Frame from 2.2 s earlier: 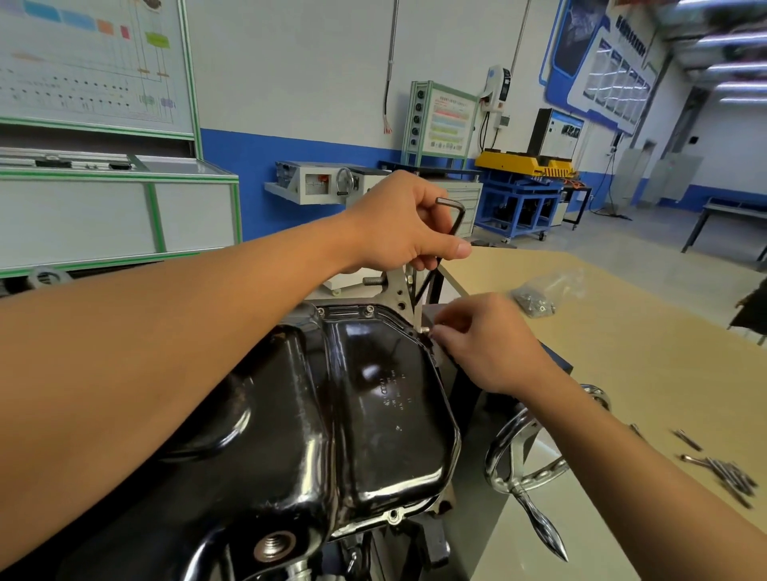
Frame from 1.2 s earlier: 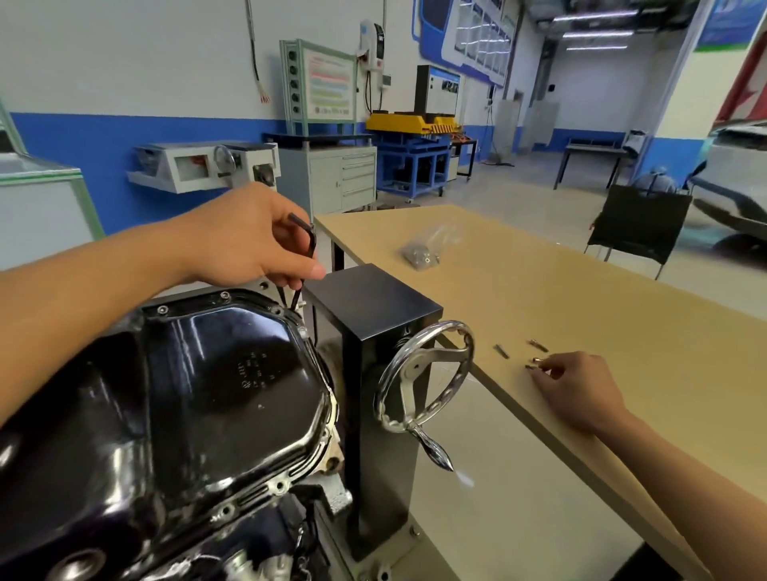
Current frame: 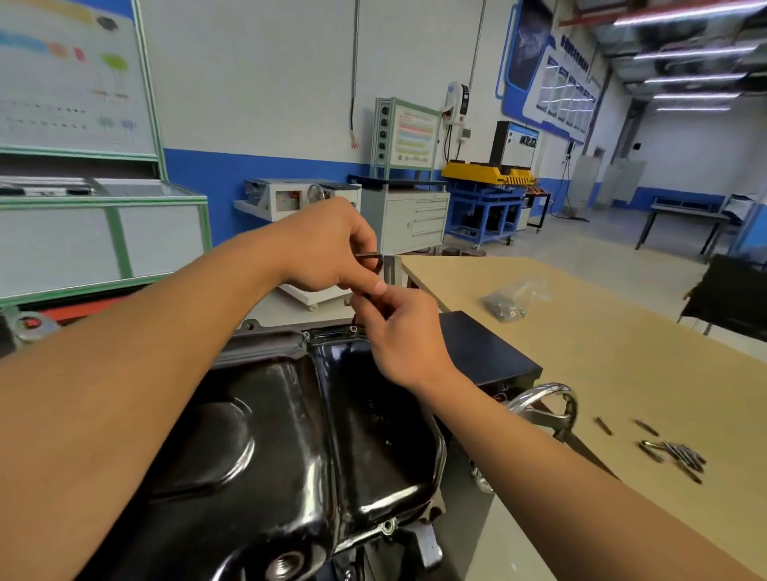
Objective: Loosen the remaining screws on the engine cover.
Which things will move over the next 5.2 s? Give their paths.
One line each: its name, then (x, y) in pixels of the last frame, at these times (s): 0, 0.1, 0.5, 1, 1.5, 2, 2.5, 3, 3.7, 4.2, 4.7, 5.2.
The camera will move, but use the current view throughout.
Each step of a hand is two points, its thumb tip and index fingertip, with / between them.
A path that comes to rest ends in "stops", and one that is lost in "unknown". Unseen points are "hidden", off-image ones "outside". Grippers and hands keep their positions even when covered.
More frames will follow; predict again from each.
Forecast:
black L-shaped hex key: (376, 266) (376, 266) (371, 289) (386, 271) (387, 280) (378, 273) (386, 272) (387, 275) (382, 265) (389, 270) stops
left hand: (386, 288)/(370, 279) (384, 286)/(382, 280) (378, 283)/(391, 279) (385, 292)/(385, 282) (384, 300)/(389, 295) (376, 292)/(388, 288) (388, 301)/(391, 287) (391, 299)/(383, 286) (391, 296)/(376, 284) (381, 287)/(388, 282) (385, 290)/(399, 284) (389, 296)/(403, 286)
right hand: (357, 297)/(357, 318) (357, 300)/(358, 322) (357, 303)/(364, 332) (360, 302)/(358, 318) (355, 302)/(358, 319) (362, 307)/(353, 313) (364, 305)/(360, 316) (358, 302)/(364, 311) (358, 297)/(366, 311) (359, 299)/(359, 315) (367, 302)/(361, 319) (369, 304)/(363, 322)

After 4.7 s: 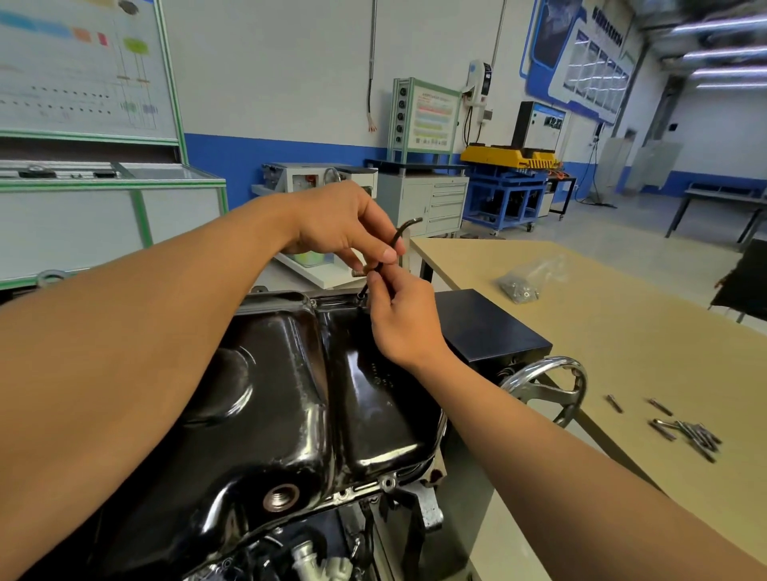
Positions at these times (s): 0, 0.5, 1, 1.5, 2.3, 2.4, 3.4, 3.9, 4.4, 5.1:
left hand: (390, 258)/(404, 253) (394, 264)/(408, 255) (402, 269)/(383, 254) (397, 265)/(382, 257) (392, 265)/(384, 253) (394, 265)/(383, 251) (399, 250)/(380, 238) stops
right hand: (373, 272)/(366, 288) (374, 274)/(368, 291) (364, 275)/(359, 287) (355, 277)/(362, 297) (350, 283)/(362, 300) (348, 290)/(361, 303) (353, 289)/(357, 301) (356, 290)/(355, 289) (359, 293)/(354, 291) (345, 284)/(359, 295)

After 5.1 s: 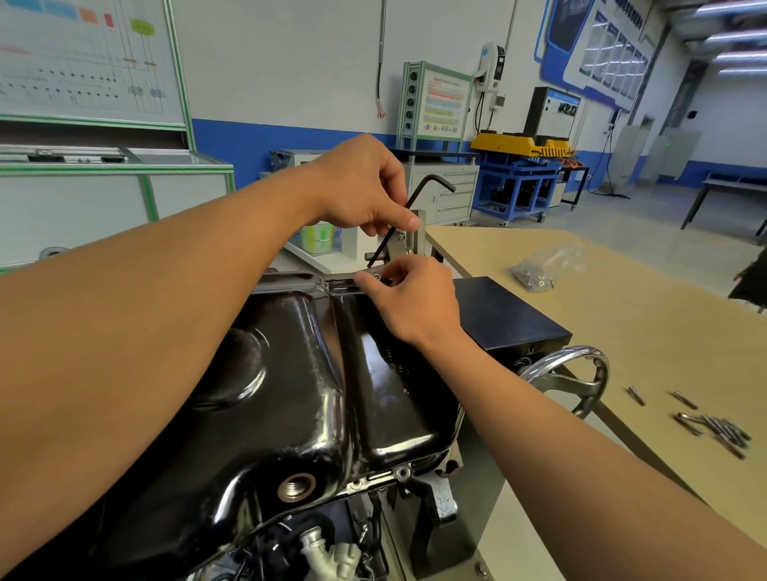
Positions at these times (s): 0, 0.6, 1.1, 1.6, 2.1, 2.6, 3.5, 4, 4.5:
black L-shaped hex key: (407, 205) (407, 206) (405, 207) (406, 207) (406, 205) (405, 206) (528, 234) (606, 326) (601, 330)
small metal screw: (372, 274) (372, 274) hidden hidden hidden (373, 275) (582, 303) (673, 398) (655, 417)
left hand: (418, 226)/(398, 215) (417, 227)/(398, 213) (415, 229)/(398, 215) (416, 228)/(398, 214) (417, 227)/(398, 213) (417, 226)/(397, 212) (535, 258)/(532, 253) (616, 365)/(613, 364) (598, 369)/(592, 365)
right hand: (358, 267)/(372, 280) (373, 276)/(369, 278) (370, 272)/(369, 274) (363, 266)/(375, 282) (362, 264)/(373, 270) (375, 272)/(369, 267) (588, 312)/(585, 302) (675, 399)/(673, 399) (664, 416)/(663, 412)

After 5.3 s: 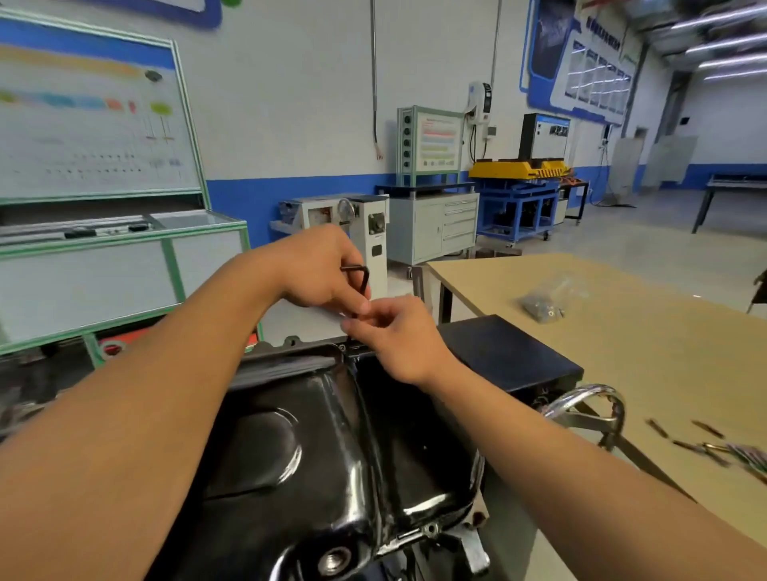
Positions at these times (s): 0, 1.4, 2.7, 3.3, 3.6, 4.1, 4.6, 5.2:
black L-shaped hex key: (364, 280) (367, 315) (359, 319) (376, 297) (368, 314) (374, 299) (358, 319) (382, 304)
left hand: (367, 311)/(364, 304) (365, 310)/(385, 296) (399, 309)/(397, 304) (372, 282)/(398, 285) (381, 301)/(402, 288) (370, 288)/(389, 299) (394, 307)/(377, 308) (378, 306)/(400, 302)
right hand: (345, 324)/(354, 334) (342, 329)/(350, 351) (345, 333)/(350, 348) (349, 327)/(348, 338) (348, 328)/(357, 351) (356, 324)/(352, 345) (344, 331)/(349, 352) (348, 329)/(350, 340)

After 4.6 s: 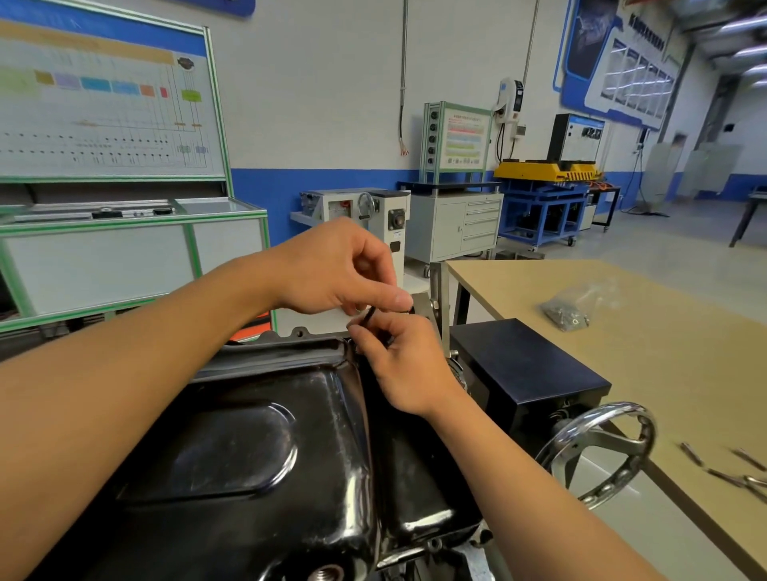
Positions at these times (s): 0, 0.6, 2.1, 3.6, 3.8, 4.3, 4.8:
black L-shaped hex key: (370, 314) (397, 299) hidden (388, 284) (379, 287) (357, 294) (407, 303)
left hand: (410, 303)/(392, 303) (393, 300)/(416, 298) (414, 309)/(432, 297) (393, 277)/(420, 273) (404, 294)/(423, 280) (384, 248)/(393, 273) (408, 296)/(425, 289)
right hand: (355, 325)/(359, 348) (359, 323)/(361, 335) (359, 325)/(368, 344) (365, 314)/(366, 338) (366, 315)/(366, 334) (349, 318)/(363, 349) (362, 317)/(361, 334)

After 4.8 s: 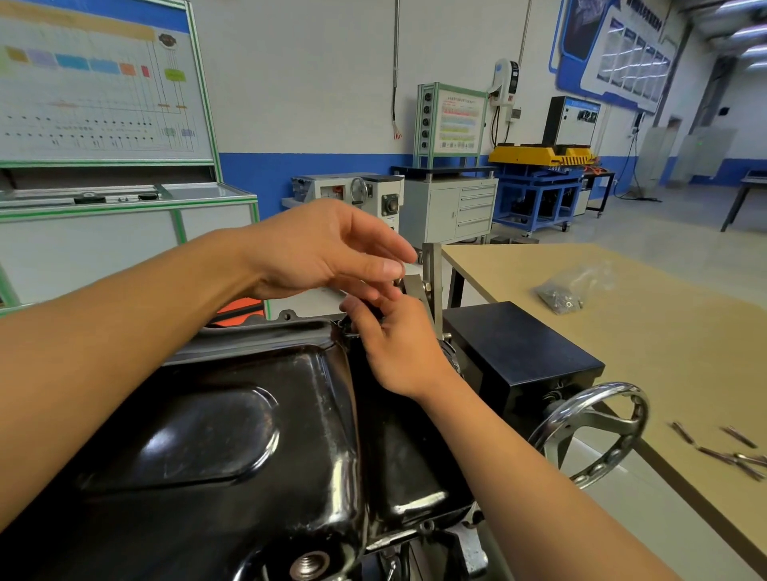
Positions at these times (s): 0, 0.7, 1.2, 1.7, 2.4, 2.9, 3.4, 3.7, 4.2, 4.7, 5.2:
black L-shaped hex key: (397, 283) (387, 279) (356, 292) (388, 277) (383, 269) (369, 262) (379, 276) (369, 279) (353, 283) (351, 262) (366, 253)
left hand: (398, 275)/(415, 267) (398, 268)/(421, 276) (431, 266)/(405, 276) (382, 264)/(414, 275) (412, 293)/(402, 297) (375, 242)/(405, 268) (376, 279)/(421, 268) (411, 301)/(412, 292) (408, 234)/(401, 275) (348, 222)/(391, 224) (358, 245)/(400, 257)
right hand: (352, 299)/(351, 316) (350, 302)/(351, 313) (342, 302)/(355, 332) (350, 303)/(364, 334) (350, 309)/(351, 330) (346, 300)/(359, 326) (350, 298)/(355, 316) (345, 300)/(341, 322) (345, 298)/(356, 328) (343, 297)/(357, 329) (346, 297)/(351, 323)

